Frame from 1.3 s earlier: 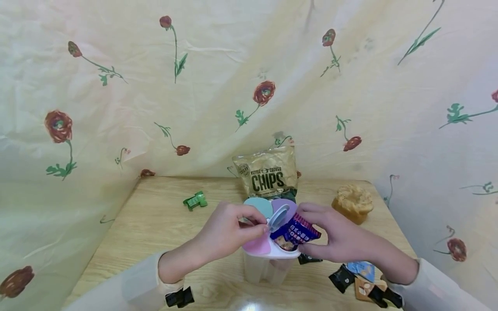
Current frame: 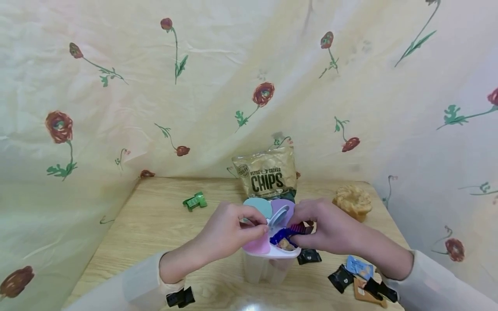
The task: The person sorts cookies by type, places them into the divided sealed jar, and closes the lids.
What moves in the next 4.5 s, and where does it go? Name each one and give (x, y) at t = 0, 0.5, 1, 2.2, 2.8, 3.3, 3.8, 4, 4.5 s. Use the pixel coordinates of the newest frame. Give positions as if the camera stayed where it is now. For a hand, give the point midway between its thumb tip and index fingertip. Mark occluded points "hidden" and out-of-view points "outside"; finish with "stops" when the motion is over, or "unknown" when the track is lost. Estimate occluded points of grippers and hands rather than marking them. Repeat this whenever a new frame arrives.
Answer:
left hand: (275, 229) (275, 228) (275, 228) (274, 225) (274, 225) (274, 224) (276, 226) (277, 227) (261, 207)
right hand: (297, 238) (295, 239) (292, 242) (294, 239) (290, 244) (296, 233) (296, 203) (295, 206) (300, 211)

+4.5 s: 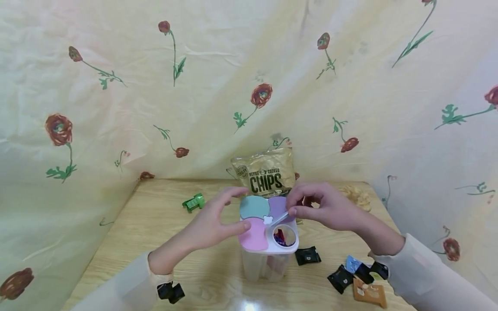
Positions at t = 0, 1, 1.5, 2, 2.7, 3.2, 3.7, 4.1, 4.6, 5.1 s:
left hand: (259, 208) (254, 215) (254, 215) (255, 215) (253, 214) (253, 215) (244, 205) (244, 207) (246, 212) (240, 221)
right hand: (297, 212) (310, 241) (298, 238) (294, 240) (298, 218) (297, 220) (313, 236) (311, 257) (306, 265) (303, 256)

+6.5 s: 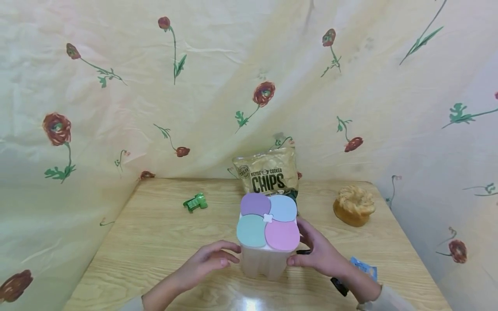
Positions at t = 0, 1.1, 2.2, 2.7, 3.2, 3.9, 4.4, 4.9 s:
left hand: (241, 253) (253, 228) (261, 221) (264, 225) (264, 225) (266, 227) (272, 224) (276, 230)
right hand: (294, 234) (297, 233) (302, 240) (300, 240) (299, 241) (299, 228) (297, 215) (294, 209)

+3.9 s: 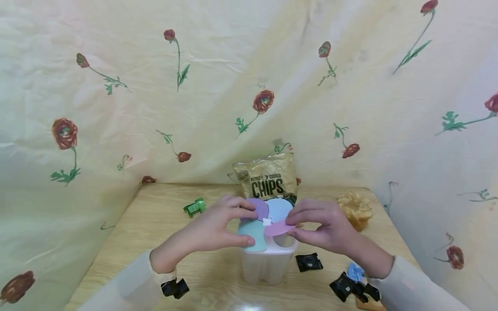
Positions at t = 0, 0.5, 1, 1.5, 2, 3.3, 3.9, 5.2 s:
small black cookie packet: (309, 262) (309, 262) (309, 262) (309, 262) (309, 262) (310, 260) (311, 259) (302, 218)
left hand: (265, 229) (271, 226) (275, 231) stops
right hand: (296, 230) (295, 217) (293, 211) (301, 206) (312, 234) (310, 257) (314, 256) (322, 219)

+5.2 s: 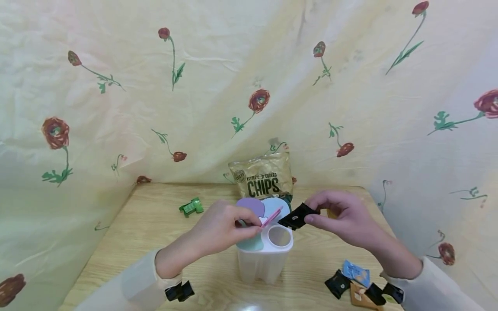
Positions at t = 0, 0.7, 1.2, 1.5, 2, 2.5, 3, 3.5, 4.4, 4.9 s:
small black cookie packet: (298, 217) (282, 233) (277, 236) (277, 238) hidden hidden hidden hidden hidden hidden
small black cookie packet: (338, 284) (338, 284) (338, 284) (338, 284) (338, 284) (338, 284) (338, 284) (338, 284) (337, 281) (332, 269)
right hand: (318, 218) (294, 230) (286, 235) (285, 237) (298, 232) (336, 240) (346, 263) (341, 278) (339, 282) (342, 269)

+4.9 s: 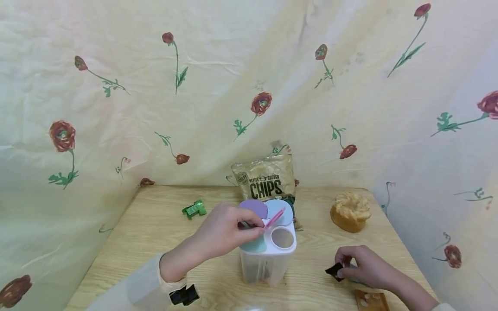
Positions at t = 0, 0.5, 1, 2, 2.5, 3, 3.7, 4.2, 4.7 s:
small black cookie packet: (335, 271) (330, 240) (309, 221) (284, 231) (282, 233) (281, 239) (285, 241) hidden hidden
right hand: (345, 271) (340, 240) (326, 223) (298, 232) (298, 233) (291, 237) (306, 233) (295, 240) (317, 234)

